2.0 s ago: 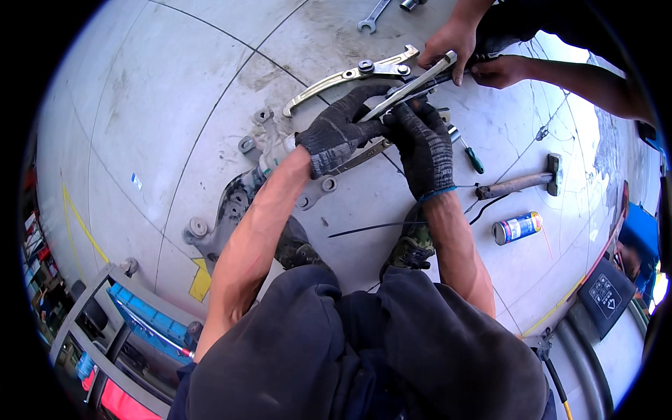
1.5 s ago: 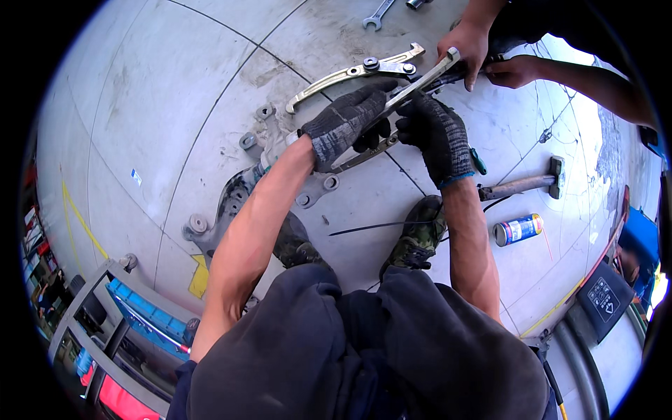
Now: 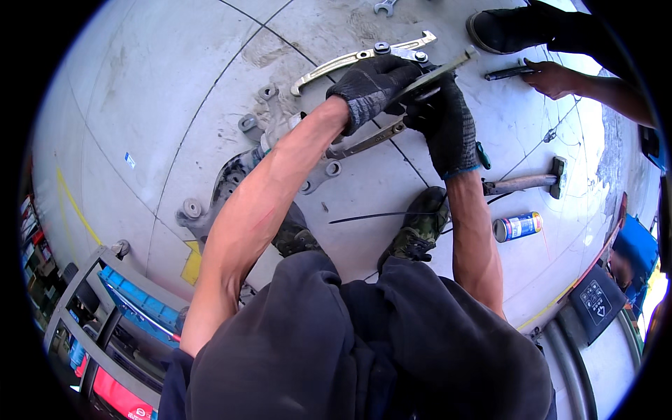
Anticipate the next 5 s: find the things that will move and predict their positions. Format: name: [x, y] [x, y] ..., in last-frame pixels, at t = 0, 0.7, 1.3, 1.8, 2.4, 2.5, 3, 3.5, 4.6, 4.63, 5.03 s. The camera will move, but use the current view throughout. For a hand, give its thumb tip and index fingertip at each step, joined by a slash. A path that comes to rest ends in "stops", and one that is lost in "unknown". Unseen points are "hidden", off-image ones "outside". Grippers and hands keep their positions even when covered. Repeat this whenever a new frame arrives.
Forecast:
three-jaw metal gear puller: [410, 88] [414, 87] [411, 93] [410, 90] [411, 87] [410, 83] [429, 76] [417, 77] [417, 73] [419, 73] [416, 82]
left hand: [417, 71]/[419, 71] [423, 71]/[416, 70] [414, 64]/[410, 66] [412, 63]/[406, 63] [412, 61]/[407, 66] [413, 62]/[410, 66] [410, 86]/[416, 62] [401, 88]/[411, 62] [404, 83]/[412, 58] [405, 85]/[413, 59] [405, 92]/[415, 68]
right hand: [435, 84]/[421, 88] [465, 56]/[455, 50] [486, 62]/[471, 59] [493, 53]/[477, 48] [481, 56]/[474, 49] [481, 53]/[473, 48] [451, 101]/[446, 96] [425, 89]/[408, 90] [387, 98]/[397, 94] [390, 100]/[400, 94] [412, 103]/[422, 94]

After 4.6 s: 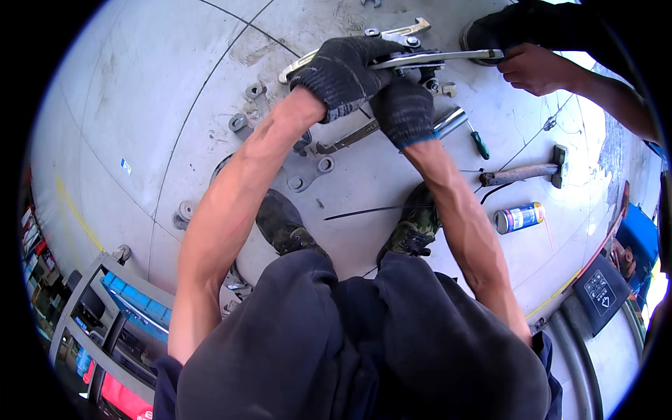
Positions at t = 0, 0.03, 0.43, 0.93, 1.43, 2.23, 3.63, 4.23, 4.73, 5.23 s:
three-jaw metal gear puller: [407, 63] [409, 63] [405, 72] [404, 74] [408, 74] [406, 70] [423, 66] [423, 60] [419, 61] [412, 65]
left hand: [393, 74]/[401, 48] [395, 76]/[401, 49] [395, 83]/[404, 58] [397, 88]/[404, 62] [403, 87]/[407, 61] [393, 86]/[399, 62] [366, 69]/[363, 43] [373, 105]/[373, 88] [372, 122]/[383, 95] [338, 64]/[333, 35]
right hand: [378, 90]/[388, 86] [380, 92]/[390, 86] [402, 95]/[413, 84] [412, 96]/[410, 91] [426, 107]/[413, 84] [407, 91]/[412, 91] [408, 95]/[419, 93] [421, 79]/[430, 63] [412, 106]/[404, 92] [418, 118]/[410, 118]

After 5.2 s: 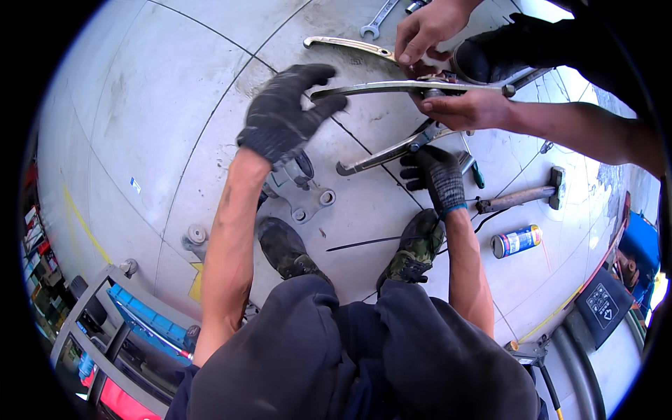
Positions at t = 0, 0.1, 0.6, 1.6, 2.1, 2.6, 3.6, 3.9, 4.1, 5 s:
three-jaw metal gear puller: [410, 97] [406, 94] [411, 106] [414, 108] [421, 115] [406, 114] [403, 113] [407, 111] [407, 111] [416, 113]
left hand: [336, 103]/[331, 73] [363, 113]/[365, 72] [383, 70]/[377, 64] [395, 56]/[399, 43] [394, 78]/[383, 78] [384, 71]/[387, 74] [383, 102]/[400, 75] [386, 103]/[401, 79] [388, 92]/[401, 83] [398, 81]/[406, 79]
right hand: [415, 149]/[408, 149] [416, 151]/[410, 155] [420, 158]/[416, 158] [399, 201]/[393, 191] [411, 230]/[405, 214] [390, 88]/[373, 71] [393, 94]/[386, 77] [404, 96]/[396, 79] [411, 98]/[396, 80] [412, 97]/[405, 80]

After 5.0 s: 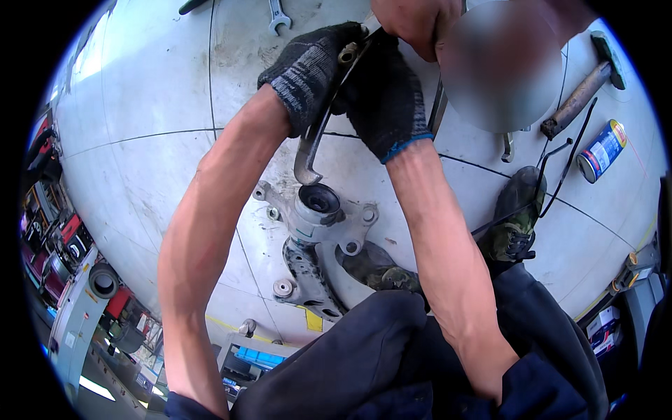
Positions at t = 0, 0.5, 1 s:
three-jaw metal gear puller: [404, 68] [418, 69] [421, 67]

